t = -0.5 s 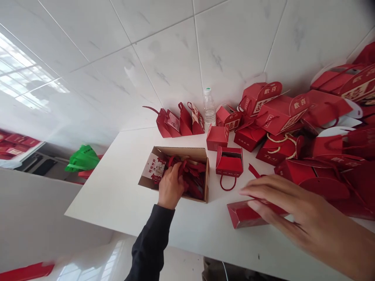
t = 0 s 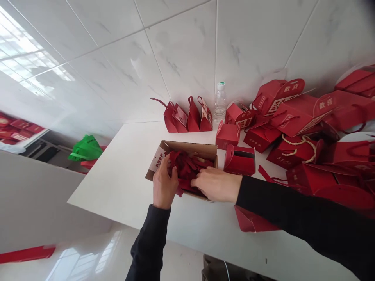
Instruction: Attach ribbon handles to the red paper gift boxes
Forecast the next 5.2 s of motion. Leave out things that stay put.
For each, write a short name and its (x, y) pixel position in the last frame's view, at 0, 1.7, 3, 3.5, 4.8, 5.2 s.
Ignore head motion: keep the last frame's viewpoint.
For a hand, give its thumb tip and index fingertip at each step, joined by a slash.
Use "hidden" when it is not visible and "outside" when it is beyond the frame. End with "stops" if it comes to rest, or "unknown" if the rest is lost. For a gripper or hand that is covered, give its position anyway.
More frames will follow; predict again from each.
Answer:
red tapered paper gift box with printed front: (253, 221) (253, 221) (253, 221) (253, 221) (253, 221) (264, 213)
dark red ribbon handle with gold fastener: hidden hidden hidden (196, 184) hidden (311, 262)
left hand: (173, 167)/(172, 154) (185, 195)/(192, 182) (184, 188)/(183, 177) (183, 189)/(187, 182) (245, 226)/(247, 206) (260, 219)/(273, 211)
right hand: (200, 189)/(200, 190) (198, 194)/(200, 189) (191, 188)/(192, 181) (202, 181)/(206, 184) unknown

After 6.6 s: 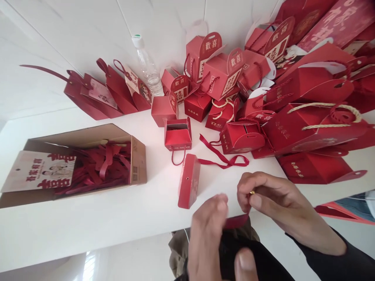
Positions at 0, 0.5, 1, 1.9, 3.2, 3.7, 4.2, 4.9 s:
red tapered paper gift box with printed front: (189, 181) (189, 181) (205, 189) (209, 179) (211, 180) stops
dark red ribbon handle with gold fastener: (238, 221) (246, 216) (232, 208) (238, 190) (238, 205) (253, 215) (249, 220) (240, 230)
left hand: (232, 243)/(219, 206) (168, 224)/(175, 224) (197, 187)/(187, 170) (198, 185)/(202, 176) (229, 210)/(236, 207) (244, 220)/(249, 220) (233, 217)/(246, 223) (223, 218)/(233, 223)
right hand: (246, 194)/(239, 196) (263, 182)/(255, 176) (221, 178)/(218, 181) (232, 178)/(227, 171) (237, 204)/(236, 198) (245, 223)/(246, 209) (251, 225)/(248, 214) (242, 215)/(235, 220)

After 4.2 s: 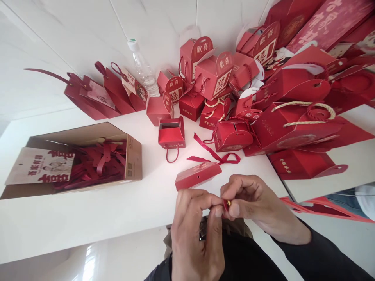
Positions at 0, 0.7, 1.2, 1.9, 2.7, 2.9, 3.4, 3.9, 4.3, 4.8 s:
dark red ribbon handle with gold fastener: (226, 206) (218, 216) (224, 225) (223, 195) (220, 182) (220, 181) (216, 182) (214, 180) (212, 177) (217, 169)
left hand: (212, 204)/(223, 208) (205, 206)/(213, 210) (209, 205)/(217, 210) (192, 196)/(189, 183) (188, 181)/(191, 173) (187, 180)/(194, 180) (191, 185)/(195, 183) (190, 182)/(192, 178) (199, 181)/(198, 176) (197, 180)/(197, 178)
right hand: (227, 210)/(226, 202) (220, 202)/(217, 208) (218, 200)/(216, 213) (217, 196)/(220, 199) (209, 182)/(207, 184) (207, 182)/(205, 184) (206, 181)/(201, 182) (204, 178)/(197, 180) (202, 173)/(199, 173) (221, 164)/(209, 155)

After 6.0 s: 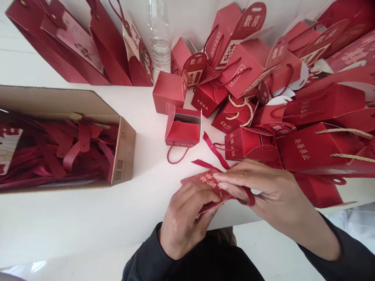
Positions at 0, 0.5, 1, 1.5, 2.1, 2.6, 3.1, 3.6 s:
dark red ribbon handle with gold fastener: (249, 197) (249, 215) (252, 217) (246, 213) (245, 206) (243, 207) (244, 209) (240, 214)
right hand: (227, 184)/(212, 178) (224, 203)/(214, 187) (234, 204)/(229, 198) (232, 199)/(221, 195) (224, 199)/(220, 194) (224, 203)/(217, 197) (223, 203)/(220, 197) (230, 205)/(222, 202)

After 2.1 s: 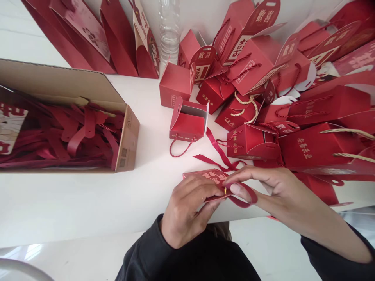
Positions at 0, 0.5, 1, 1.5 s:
dark red ribbon handle with gold fastener: (247, 197) (246, 198) (246, 200) (243, 204)
right hand: (227, 190)/(222, 186) (227, 193)/(220, 189) (226, 193)/(223, 189) (233, 196)/(225, 193)

